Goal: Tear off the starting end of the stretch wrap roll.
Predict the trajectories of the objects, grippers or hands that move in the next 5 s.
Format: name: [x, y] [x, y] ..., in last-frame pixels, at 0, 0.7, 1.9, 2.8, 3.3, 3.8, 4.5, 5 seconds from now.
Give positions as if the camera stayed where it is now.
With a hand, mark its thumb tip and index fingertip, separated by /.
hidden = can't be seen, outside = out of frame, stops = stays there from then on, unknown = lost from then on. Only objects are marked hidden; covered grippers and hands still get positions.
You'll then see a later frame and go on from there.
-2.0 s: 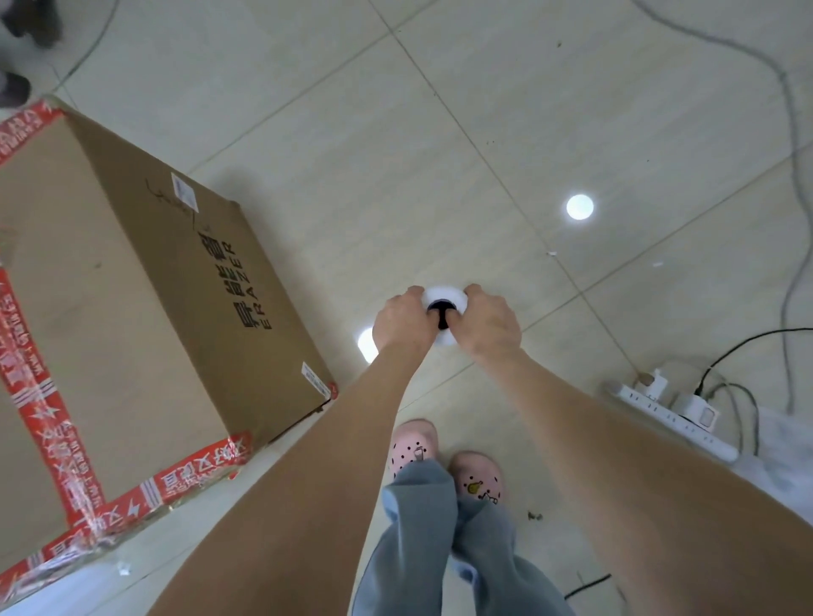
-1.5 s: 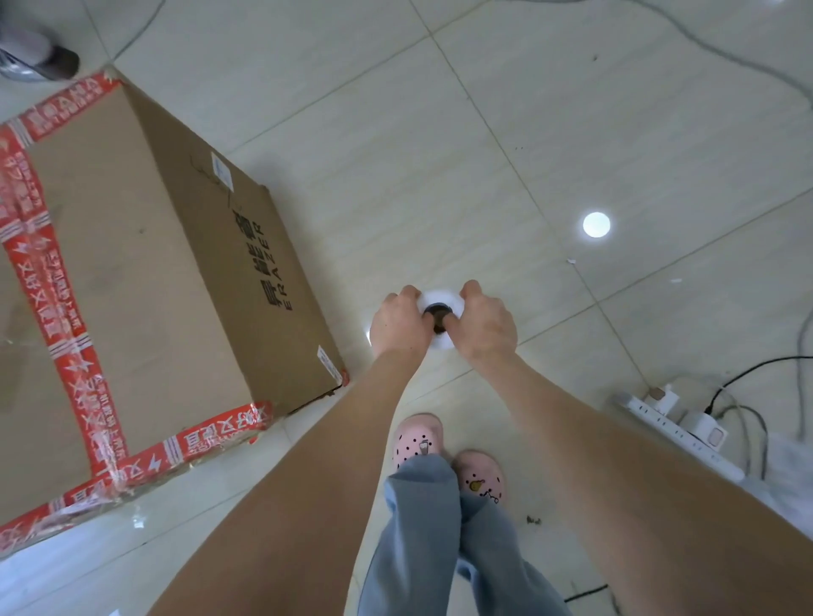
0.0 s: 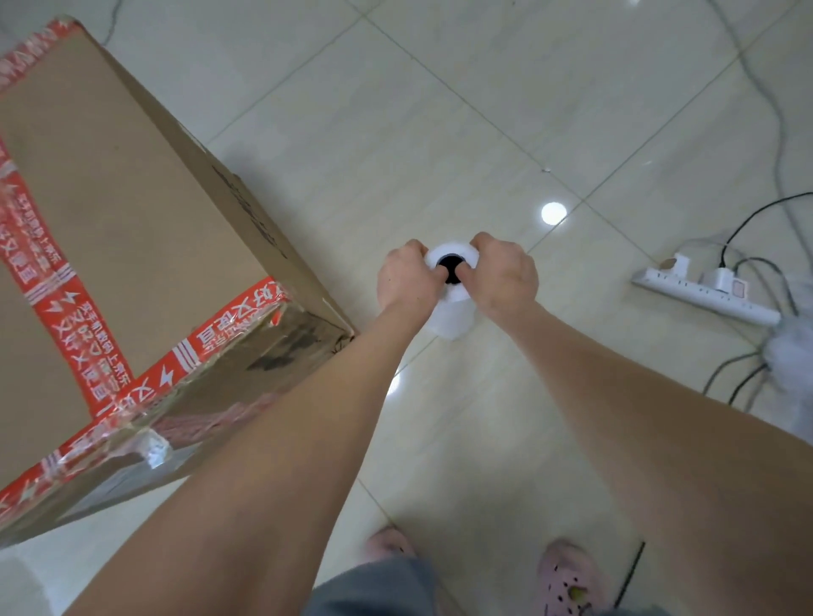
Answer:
white stretch wrap roll: [451, 292] [455, 313] [455, 327] [454, 335] [451, 338] [451, 329] stops
left hand: [433, 267]/[428, 261] [435, 261]/[431, 261] [394, 302]/[391, 291] [427, 331]/[429, 333] [413, 343]/[412, 358] [372, 349]/[356, 358] [377, 363]/[360, 354] [351, 356]/[350, 365]
right hand: [466, 260]/[477, 255] [467, 258]/[475, 261] [428, 302]/[434, 255] [436, 315]/[437, 308] [456, 308]/[418, 269] [443, 298]/[414, 265] [386, 325]/[382, 324] [438, 300]/[396, 265]

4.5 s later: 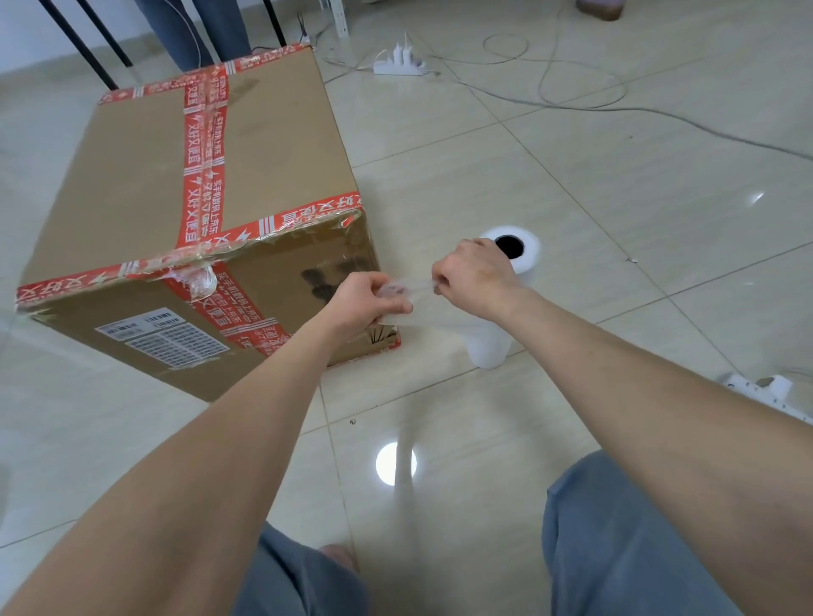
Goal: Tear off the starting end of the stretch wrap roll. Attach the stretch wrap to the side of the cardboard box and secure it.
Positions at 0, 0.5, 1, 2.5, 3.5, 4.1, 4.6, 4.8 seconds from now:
left hand: [413, 307]/[400, 300] [391, 302]/[386, 312] [365, 276]/[371, 280] [379, 380]/[381, 371] [356, 300]/[356, 320] [309, 301]/[314, 303] [283, 323]/[296, 313] [282, 323]/[297, 318]
right hand: [434, 274]/[431, 278] [491, 270]/[463, 231] [467, 269]/[499, 234] [382, 268]/[365, 277] [410, 283]/[406, 241] [469, 282]/[484, 236] [468, 280]/[484, 238] [464, 278]/[490, 238]

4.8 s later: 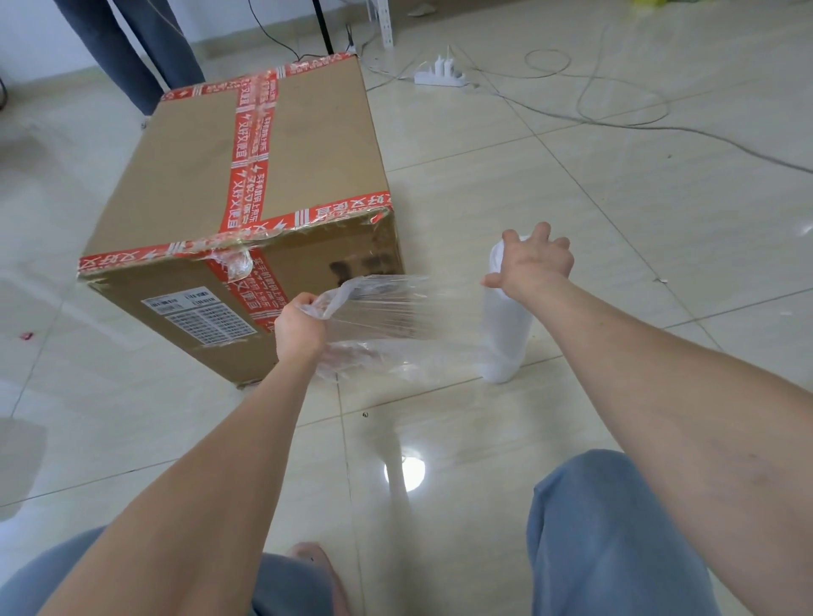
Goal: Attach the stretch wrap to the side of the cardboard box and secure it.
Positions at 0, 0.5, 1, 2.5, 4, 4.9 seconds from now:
left hand: [308, 310]/[322, 307] [313, 313]/[321, 318] [313, 266]/[311, 244] [364, 265]/[385, 255] [348, 280]/[372, 265] [343, 294]/[365, 274]
right hand: [484, 280]/[513, 244] [381, 316]/[400, 276] [388, 258]/[395, 269] [392, 227]/[403, 232] [377, 329]/[399, 325] [377, 345]/[382, 341]

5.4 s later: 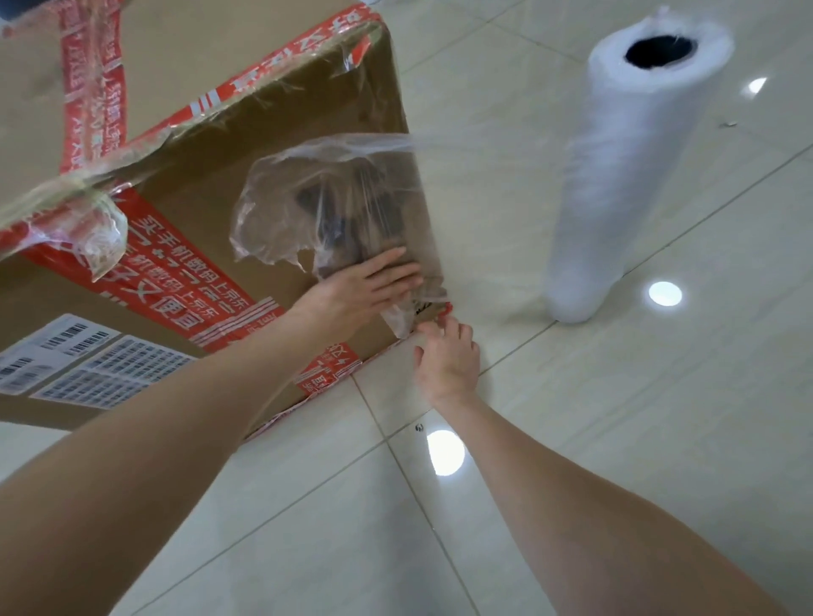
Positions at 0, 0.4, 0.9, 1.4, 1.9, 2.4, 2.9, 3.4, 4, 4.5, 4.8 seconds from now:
left hand: [372, 311]/[418, 281] [395, 328]/[435, 297] [397, 259]/[422, 227] [356, 196]/[396, 98] [369, 210]/[421, 139] [397, 275]/[448, 228] [395, 309]/[439, 279] [397, 321]/[437, 291] [402, 338]/[440, 311] [462, 275]/[462, 263] [495, 198]/[499, 180]
right hand: [422, 344]/[422, 328] [444, 340]/[442, 322] [446, 297]/[440, 274] [416, 201]/[422, 133] [447, 216]/[449, 146] [452, 286]/[459, 232] [441, 315]/[458, 270] [452, 333]/[449, 294] [460, 338]/[454, 302] [488, 291]/[480, 251] [571, 205]/[544, 149]

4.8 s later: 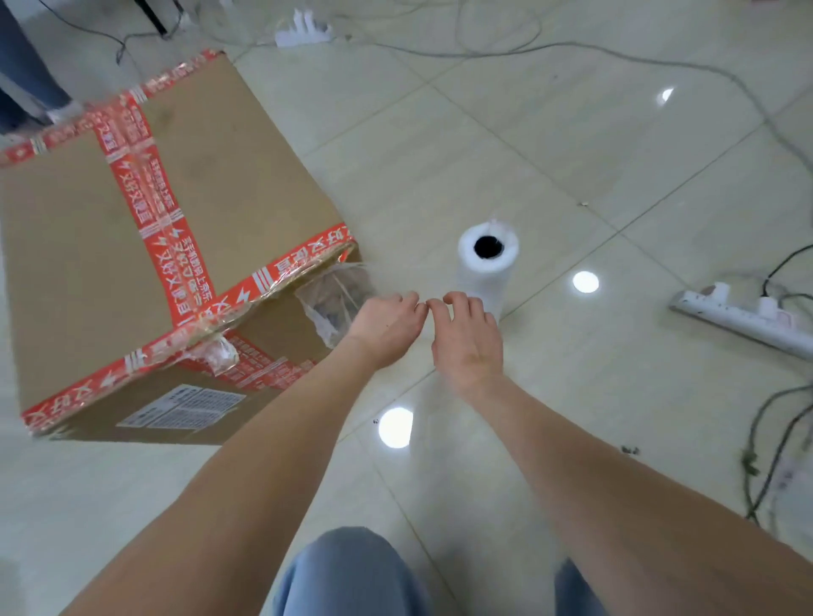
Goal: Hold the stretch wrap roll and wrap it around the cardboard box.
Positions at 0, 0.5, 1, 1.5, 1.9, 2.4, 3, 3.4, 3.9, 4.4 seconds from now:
white stretch wrap roll: [485, 273] [485, 273] [483, 290] [433, 222] [401, 197] [391, 199] [391, 174] [372, 170] [357, 149] [347, 132]
left hand: [411, 319]/[414, 305] [451, 206]/[448, 196] [474, 233]/[471, 232] [411, 176]/[410, 179] [380, 158]/[374, 157] [370, 169]/[363, 165] [371, 128]/[361, 128] [350, 120]/[353, 127] [337, 115]/[327, 113] [323, 89]/[315, 95]
right hand: [444, 329]/[433, 298] [494, 211]/[494, 180] [486, 241]/[496, 240] [440, 165]/[436, 169] [403, 157]/[406, 163] [392, 152]/[395, 152] [392, 130]/[396, 140] [366, 129]/[376, 129] [354, 110]/[373, 116] [341, 90]/[355, 95]

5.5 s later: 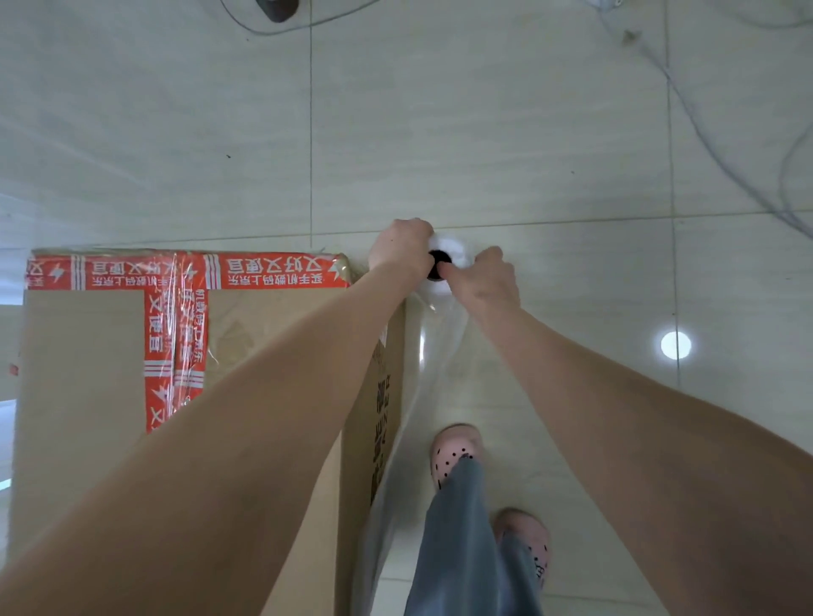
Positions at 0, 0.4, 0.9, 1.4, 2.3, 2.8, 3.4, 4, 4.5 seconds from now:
white stretch wrap roll: [440, 268] [421, 237] [372, 195] [343, 178] [283, 151] [234, 158] [184, 163] [171, 169] [138, 179]
left hand: [415, 251]/[423, 245] [405, 226]/[401, 212] [347, 178]/[356, 176] [326, 168]/[324, 156] [257, 150]/[263, 151] [220, 160]/[218, 166] [159, 160]/[170, 147] [160, 182]/[167, 188] [115, 189]/[123, 189]
right hand: [441, 265]/[473, 263] [428, 234]/[433, 228] [382, 194]/[396, 199] [352, 170]/[354, 168] [286, 149]/[298, 148] [228, 155]/[248, 151] [183, 155]/[183, 154] [169, 156]/[179, 153] [135, 169]/[148, 167]

